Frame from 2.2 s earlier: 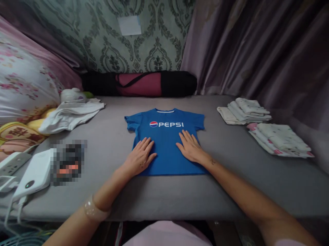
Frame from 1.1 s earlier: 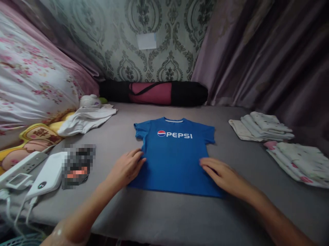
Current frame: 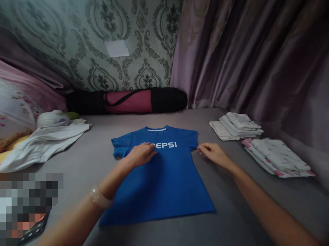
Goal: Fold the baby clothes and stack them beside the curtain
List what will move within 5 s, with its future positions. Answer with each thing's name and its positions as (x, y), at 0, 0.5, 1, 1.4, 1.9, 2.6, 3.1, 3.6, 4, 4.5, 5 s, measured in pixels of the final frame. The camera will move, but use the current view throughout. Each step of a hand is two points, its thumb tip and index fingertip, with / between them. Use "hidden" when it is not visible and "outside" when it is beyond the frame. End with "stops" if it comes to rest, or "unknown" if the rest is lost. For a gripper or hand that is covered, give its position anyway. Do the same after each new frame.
blue Pepsi T-shirt: (156, 167) (156, 167) (156, 163) (163, 168) (153, 169) (155, 169) (154, 170) (156, 170) (157, 169) (151, 168) (151, 168)
left hand: (155, 154)/(155, 153) (193, 138)/(192, 138) (197, 136)/(195, 133) (189, 128)/(190, 129) (164, 127)/(164, 126) (164, 137)/(161, 124) (161, 135)/(159, 128) (163, 145)/(164, 130) (158, 143)/(159, 136) (184, 188)/(182, 172) (199, 224)/(192, 190)
right hand: (198, 149)/(197, 157) (204, 179)/(207, 187) (205, 190)/(207, 198) (201, 196)/(201, 185) (180, 198)/(176, 184) (176, 195)/(170, 192) (169, 184)/(167, 170) (173, 130)/(168, 127) (174, 129)/(171, 127) (162, 137)/(165, 130) (159, 135)/(163, 128)

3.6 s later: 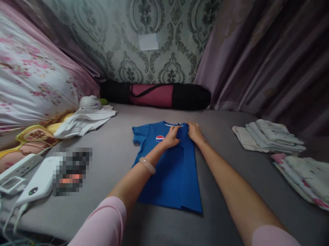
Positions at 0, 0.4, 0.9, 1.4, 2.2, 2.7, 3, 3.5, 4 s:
left hand: (179, 140)/(182, 126) (175, 138)/(176, 132) (196, 187)/(196, 171) (209, 224)/(204, 190) (131, 201)/(139, 194) (124, 183)/(125, 181) (125, 183)/(124, 188) (142, 189)/(146, 179) (152, 190)/(157, 186)
right hand: (191, 128)/(186, 124) (192, 127)/(189, 125) (178, 133)/(183, 127) (176, 130)/(181, 125) (165, 131)/(164, 125) (129, 130)/(137, 126) (136, 131)/(137, 128) (158, 122)/(156, 121) (172, 128)/(172, 130)

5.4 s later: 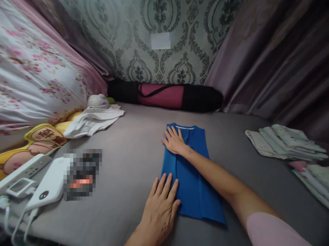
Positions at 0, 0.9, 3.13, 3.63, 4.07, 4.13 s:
right hand: (163, 138)/(165, 130) (197, 198)/(197, 175) unknown

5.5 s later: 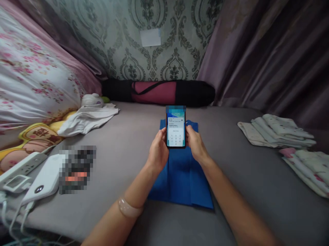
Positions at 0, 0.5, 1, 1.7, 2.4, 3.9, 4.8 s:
black smartphone: (176, 127) (176, 128) (179, 129) (177, 128) (178, 128) (183, 131) (186, 133)
left hand: (163, 129)/(169, 127) (163, 130)/(169, 127) (166, 132)/(172, 128) (164, 131)/(170, 127) (164, 130)/(173, 127) (168, 133)/(178, 130) (171, 134)/(180, 132)

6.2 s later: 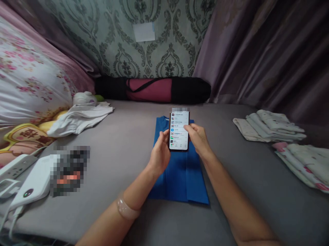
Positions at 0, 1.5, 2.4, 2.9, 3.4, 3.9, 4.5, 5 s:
black smartphone: (179, 130) (179, 130) (184, 133) (184, 134) (183, 133) (176, 128) (173, 126) (173, 125)
left hand: (163, 130)/(173, 128) (163, 130)/(174, 127) (168, 133)/(179, 131) (170, 134)/(180, 132) (168, 133)/(177, 132) (160, 129)/(171, 127) (157, 127)/(167, 126) (156, 127)/(167, 126)
right hand: (185, 126)/(184, 131) (181, 125)/(181, 129) (189, 120)/(188, 127) (191, 119)/(188, 126) (192, 119)/(185, 124) (181, 127)/(178, 123) (177, 138)/(175, 119) (175, 139)/(174, 118)

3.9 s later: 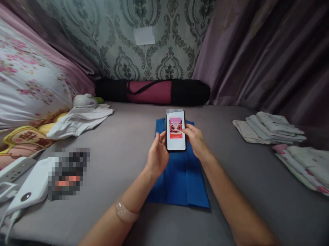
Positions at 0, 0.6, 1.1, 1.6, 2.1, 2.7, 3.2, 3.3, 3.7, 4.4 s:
black smartphone: (176, 131) (173, 128) (173, 128) (172, 128) (172, 128) (172, 129) (172, 128) (170, 128) (167, 126) (167, 127)
left hand: (160, 131)/(170, 129) (156, 129)/(167, 128) (156, 129)/(167, 128) (157, 129)/(166, 128) (157, 129)/(166, 128) (157, 129)/(167, 128) (156, 129)/(166, 129) (155, 128)/(165, 128) (151, 128)/(162, 127) (151, 128)/(162, 126)
right hand: (181, 129)/(178, 125) (177, 140)/(174, 121) (175, 141)/(174, 121) (174, 141)/(174, 122) (175, 141)/(173, 122) (172, 140)/(173, 122) (176, 138)/(173, 122) (177, 138)/(173, 123) (172, 146)/(169, 127) (173, 146)/(169, 126)

